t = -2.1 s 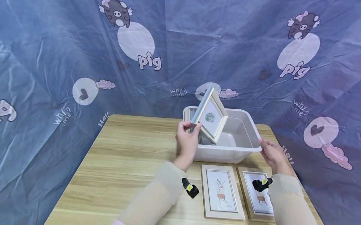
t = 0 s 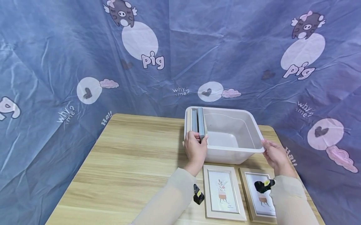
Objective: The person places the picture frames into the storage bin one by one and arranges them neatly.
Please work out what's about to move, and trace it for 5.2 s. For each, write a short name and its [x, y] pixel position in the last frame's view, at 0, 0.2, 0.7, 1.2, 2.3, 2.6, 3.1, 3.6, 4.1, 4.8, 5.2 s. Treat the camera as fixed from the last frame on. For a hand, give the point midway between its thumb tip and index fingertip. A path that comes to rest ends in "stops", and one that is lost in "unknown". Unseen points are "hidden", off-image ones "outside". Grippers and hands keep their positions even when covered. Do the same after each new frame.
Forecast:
left hand: [207, 136] [207, 136] [206, 137] [205, 138] [202, 132] [195, 127] [190, 132] stops
right hand: [267, 141] [267, 141] [267, 141] [267, 141] [267, 141] [267, 141] [267, 140] [268, 140] [268, 140] [269, 138] [279, 136]

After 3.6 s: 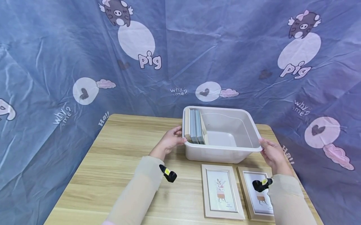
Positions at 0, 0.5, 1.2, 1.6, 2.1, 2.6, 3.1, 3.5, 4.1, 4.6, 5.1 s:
right hand: [265, 140] [265, 140] [267, 138] [276, 136] [277, 148] [263, 161] [254, 168] [252, 171] [252, 172] stops

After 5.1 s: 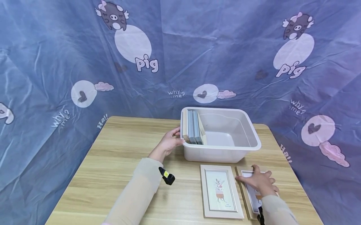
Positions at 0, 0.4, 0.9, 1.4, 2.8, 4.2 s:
tan wooden picture frame with vase print: [258, 193] [262, 190] [267, 186] [269, 183] [287, 132] [236, 125]
right hand: [251, 173] [256, 169] [264, 165] [269, 165] [291, 131] [236, 124]

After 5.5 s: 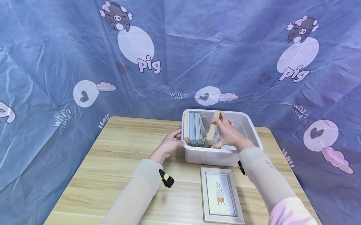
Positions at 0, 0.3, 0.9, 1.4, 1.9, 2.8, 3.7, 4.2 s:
tan wooden picture frame with vase print: [214, 132] [210, 132] [208, 132] [206, 134] [206, 133] [205, 133] [205, 134] [206, 136]

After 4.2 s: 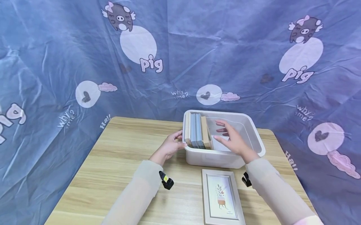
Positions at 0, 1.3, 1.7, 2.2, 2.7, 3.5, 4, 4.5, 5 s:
cream picture frame with vase print: [222, 197] [222, 197] [222, 197] [222, 197] [222, 197] [222, 198] [222, 197] [222, 194] [222, 188]
right hand: [219, 129] [215, 173] [214, 176] [214, 178] [214, 178] [215, 178] [216, 176] [219, 171] [222, 171]

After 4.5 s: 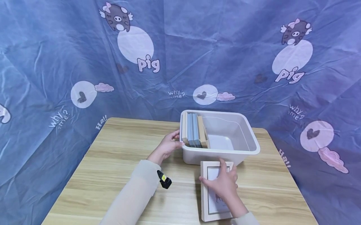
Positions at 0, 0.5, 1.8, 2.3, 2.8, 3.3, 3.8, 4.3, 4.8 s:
cream picture frame with vase print: [218, 191] [218, 185] [239, 146] [239, 125] [230, 121] [222, 130] [218, 133] [214, 133] [211, 133]
right hand: [215, 169] [218, 168] [243, 138] [240, 117] [229, 118] [223, 130] [220, 136] [217, 139] [215, 139]

